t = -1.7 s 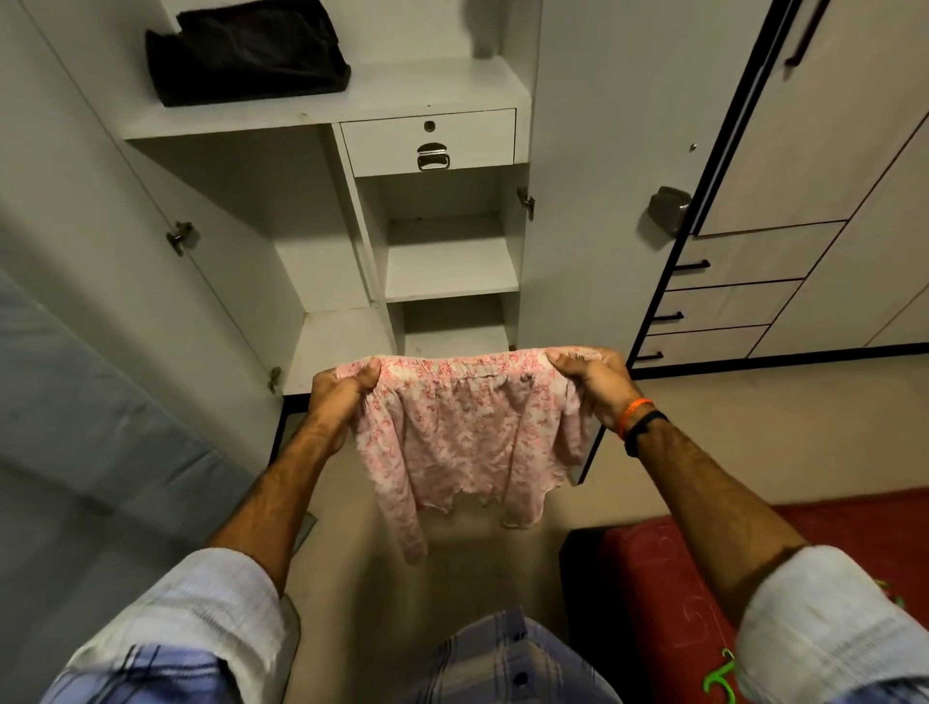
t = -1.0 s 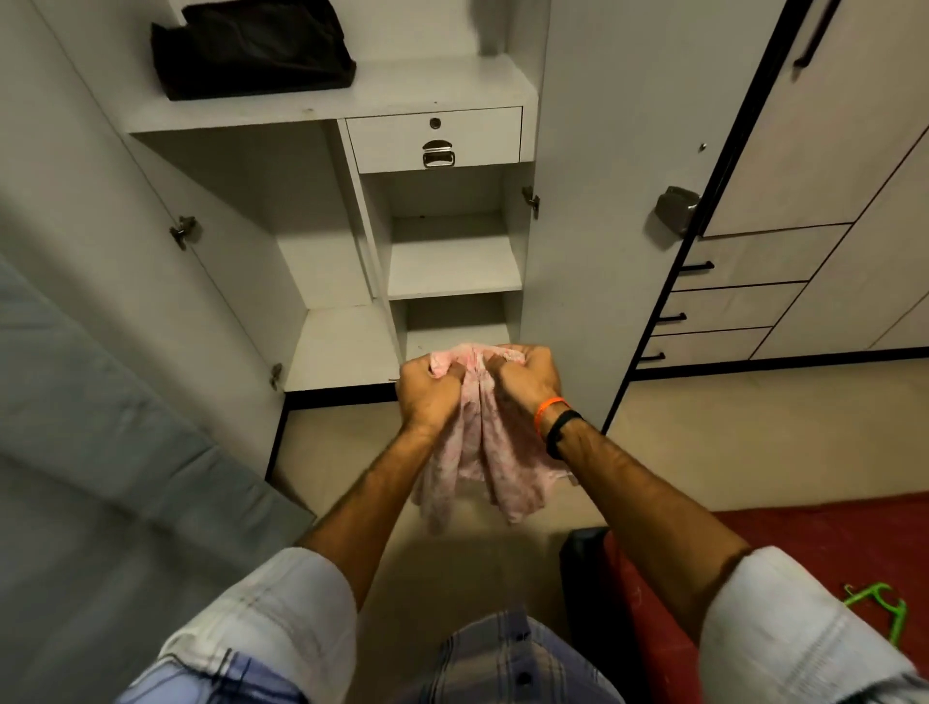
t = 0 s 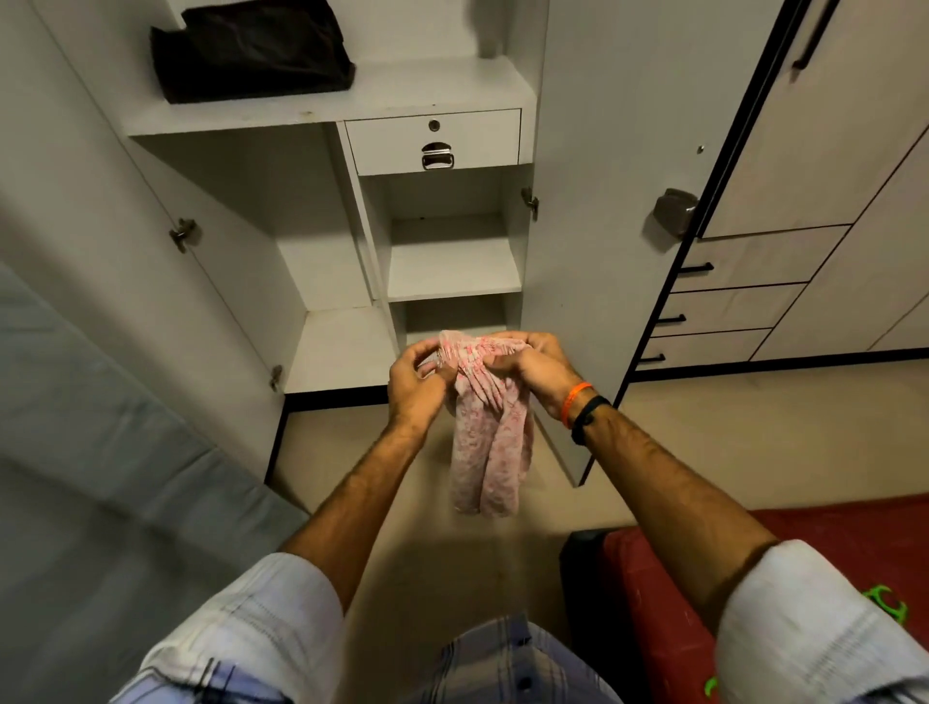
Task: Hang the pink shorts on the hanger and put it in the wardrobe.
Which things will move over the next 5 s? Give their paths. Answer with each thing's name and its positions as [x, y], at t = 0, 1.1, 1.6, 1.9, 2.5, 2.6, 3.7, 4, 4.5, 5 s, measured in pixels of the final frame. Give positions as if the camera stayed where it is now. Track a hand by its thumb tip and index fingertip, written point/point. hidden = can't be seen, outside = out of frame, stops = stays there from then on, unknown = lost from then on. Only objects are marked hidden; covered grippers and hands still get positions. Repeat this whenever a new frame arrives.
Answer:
pink floral garment: [486, 421] [453, 419] [468, 448] [463, 457] [548, 473] [592, 494] [749, 643] [757, 644] [764, 649] [788, 603]
green plastic hanger: [883, 605] [883, 605] [883, 605] [883, 605] [883, 605] [883, 605] [879, 666] [886, 668] [924, 689] outside
left hand: [452, 367]/[439, 344] [441, 383]/[423, 368] [466, 412]/[454, 385] [478, 423]/[468, 411] [570, 441]/[564, 438] [623, 470]/[607, 462] [783, 641]/[780, 629] [798, 650]/[796, 639] [813, 659]/[797, 645] [825, 593]/[817, 578]
right hand: [490, 364]/[483, 348] [490, 371]/[487, 359] [476, 382]/[467, 371] [485, 392]/[476, 377] [599, 438]/[602, 418] [649, 468]/[651, 451] [827, 701]/outside outside outside [907, 655]/[907, 641]

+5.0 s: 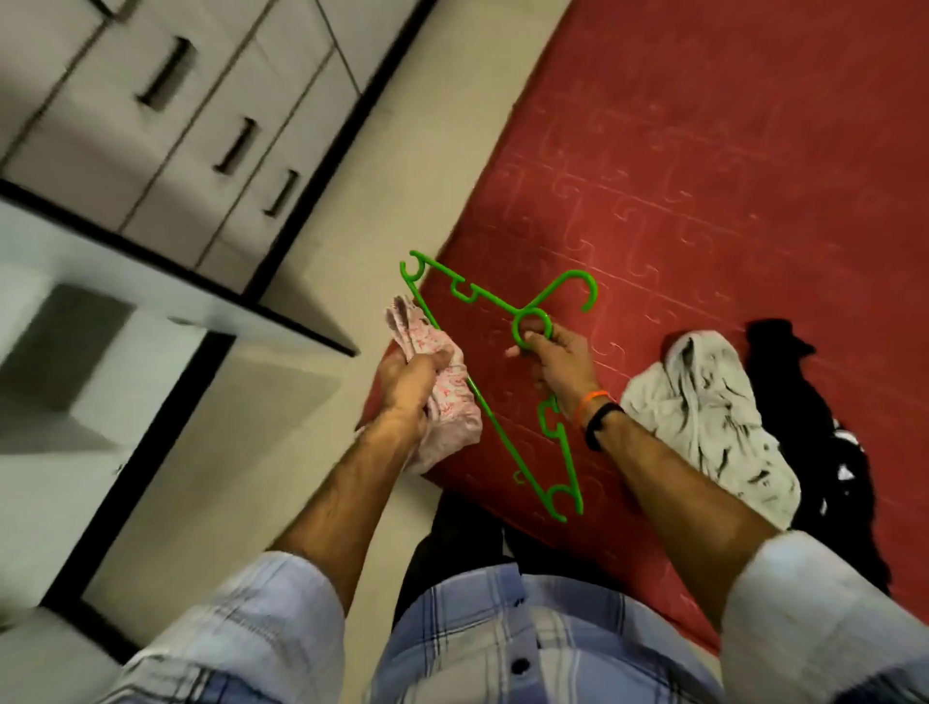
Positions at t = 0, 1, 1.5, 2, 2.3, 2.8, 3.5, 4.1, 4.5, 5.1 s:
pink floral garment: [443, 395] outside outside outside outside outside outside outside outside outside
green plastic hanger: [505, 356] outside outside outside outside outside outside outside outside outside
left hand: [455, 358]/[446, 349] outside outside outside outside outside outside outside outside outside
right hand: [528, 336]/[520, 329] outside outside outside outside outside outside outside outside outside

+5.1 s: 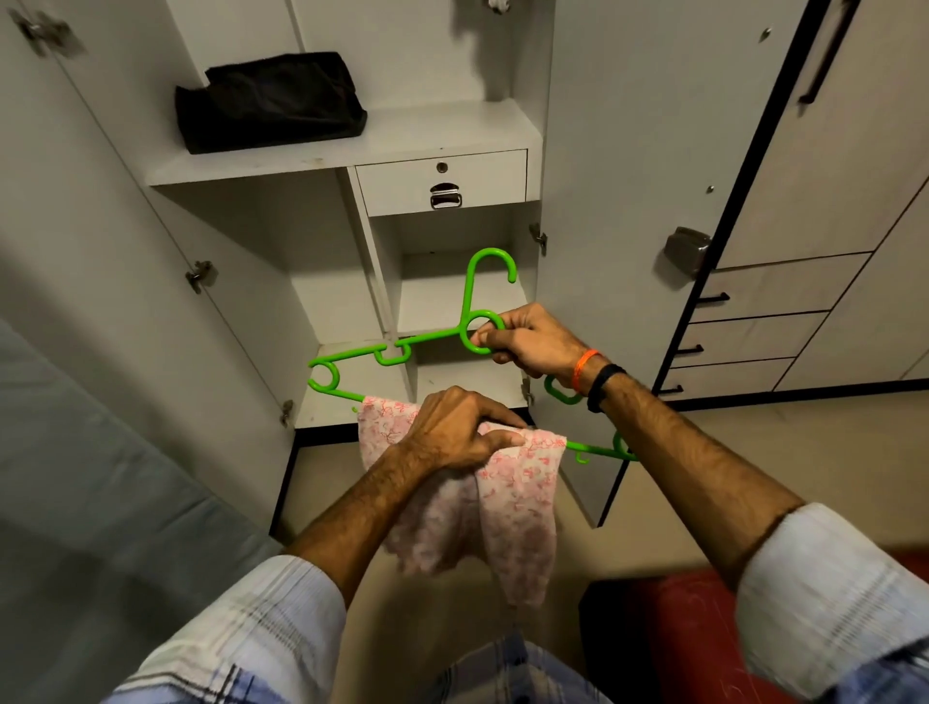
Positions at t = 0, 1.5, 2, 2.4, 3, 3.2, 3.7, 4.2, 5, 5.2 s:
pink floral garment: [476, 494] [482, 446] [484, 442] [490, 448] [484, 436] [478, 437] [481, 438] [501, 445] [494, 426] [486, 443]
green plastic hanger: [478, 363] [463, 317] [459, 307] [461, 312] [480, 308] [481, 307] [481, 315] [472, 316] [481, 322] [482, 320]
left hand: [524, 429]/[523, 415] [497, 403]/[536, 383] [493, 393]/[532, 380] [513, 404]/[555, 366] [467, 373]/[476, 357] [464, 370]/[456, 362] [473, 364]/[495, 350] [553, 354]/[540, 348] [441, 345]/[438, 342] [424, 352]/[437, 341]
right hand: [478, 332]/[473, 341] [465, 285]/[464, 299] [459, 275]/[458, 291] [461, 280]/[459, 296] [484, 273]/[478, 286] [484, 271]/[478, 284] [482, 289]/[482, 306] [477, 291]/[473, 306] [489, 292]/[486, 308] [488, 289]/[484, 305]

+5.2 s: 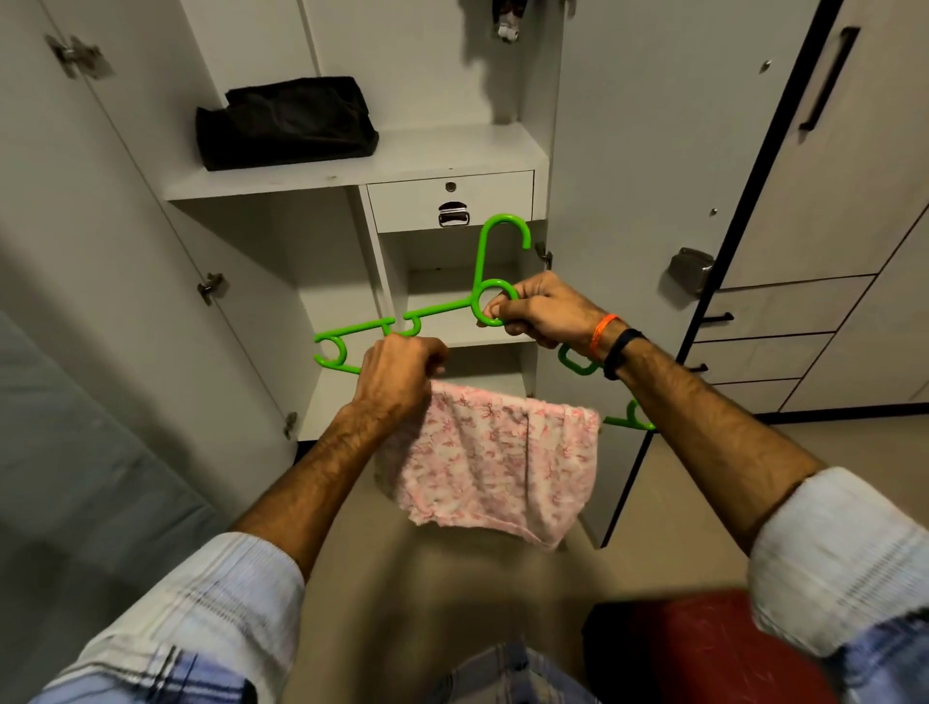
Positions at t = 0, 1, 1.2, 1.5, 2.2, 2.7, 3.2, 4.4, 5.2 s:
pink floral garment: [491, 457] [497, 457] [497, 465] [495, 458] [497, 447] [455, 401] [432, 330] [445, 139] outside
green plastic hanger: [489, 335] [489, 346] [478, 347] [481, 343] [483, 336] [450, 291] [406, 250] [421, 12] outside
left hand: [432, 365]/[444, 355] [459, 374]/[462, 358] [512, 408]/[506, 400] [530, 392]/[524, 388] [469, 333]/[454, 323] [428, 273]/[432, 289] [426, 245]/[433, 243] [435, 81]/[440, 85] outside
right hand: [495, 306]/[491, 321] [493, 316]/[492, 336] [481, 320]/[482, 338] [488, 316]/[483, 332] [485, 310]/[483, 326] [463, 274]/[474, 260] [406, 208]/[419, 238] outside/[444, 6] outside

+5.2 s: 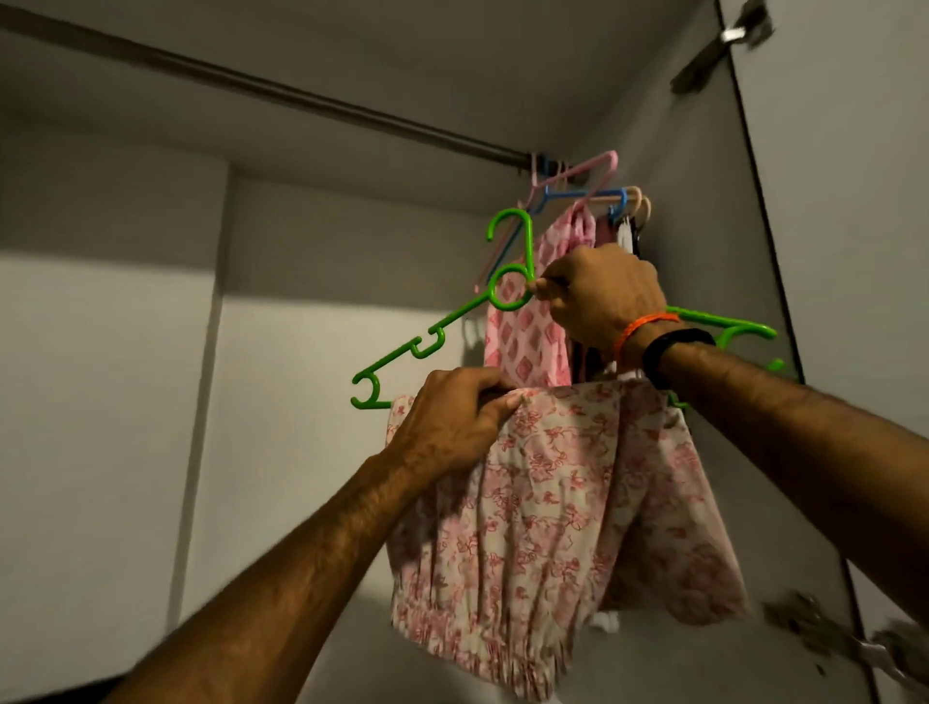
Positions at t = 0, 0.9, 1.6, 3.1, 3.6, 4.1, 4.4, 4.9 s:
pink floral garment: [544, 515] [539, 334] [516, 307] [516, 327] [507, 329] [488, 318] hidden hidden
green plastic hanger: [512, 322] [527, 202] [507, 188] [572, 188] [520, 201] [520, 201] hidden hidden
left hand: [520, 392]/[520, 387] [519, 252]/[521, 255] [502, 237]/[503, 244] [507, 255]/[505, 242] [494, 279]/[483, 272] [599, 619]/[588, 579] unknown
right hand: [535, 276]/[548, 286] [534, 176]/[553, 168] [511, 168]/[522, 153] [506, 222]/[510, 209] [512, 268]/[521, 262] [658, 669]/[659, 622] unknown

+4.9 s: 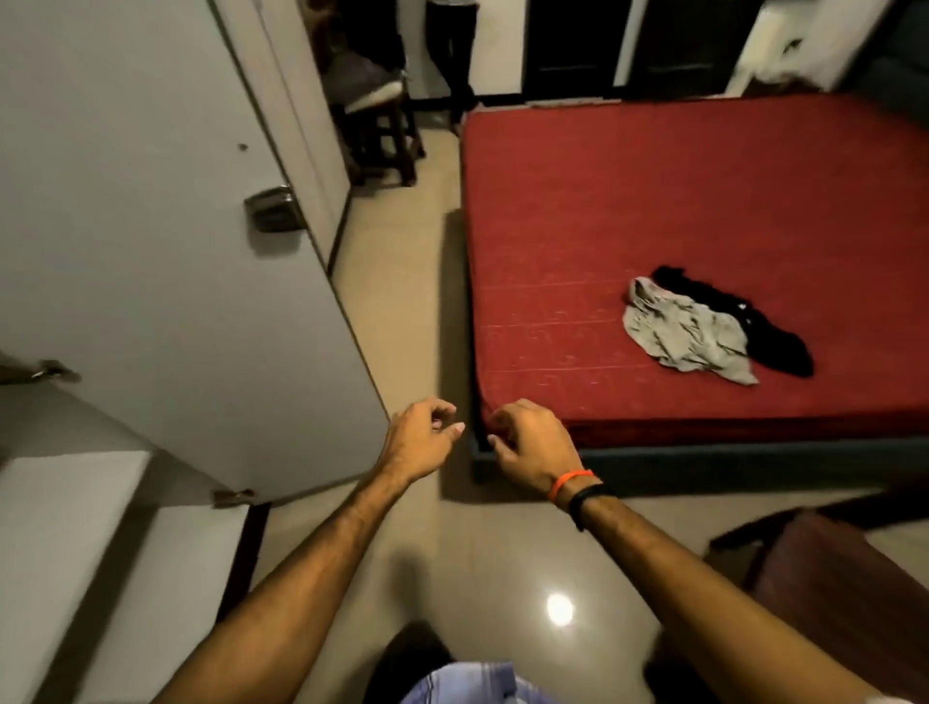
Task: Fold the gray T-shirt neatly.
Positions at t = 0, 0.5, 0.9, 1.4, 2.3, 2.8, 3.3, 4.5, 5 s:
gray T-shirt: [687, 332] [687, 332] [687, 332] [687, 332] [674, 321] [615, 353] [618, 348] [834, 239] [856, 259]
black garment: [743, 319] [743, 319] [743, 319] [743, 319] [684, 293] [601, 318] [603, 330] stops
left hand: [461, 429]/[454, 417] [651, 367]/[644, 361] [704, 332]/[696, 328] [732, 303]/[714, 302] [673, 311]/[650, 308] [612, 328]/[598, 346] [602, 342]/[605, 337] [818, 224]/[818, 223] [851, 223]/[856, 215]
right hand: [491, 440]/[497, 428] [689, 386]/[693, 383] [753, 350]/[754, 348] [779, 320]/[773, 320] [692, 313]/[688, 310] [638, 339]/[624, 324] [629, 330]/[612, 316] [844, 229]/[847, 229] [855, 240]/[842, 235]

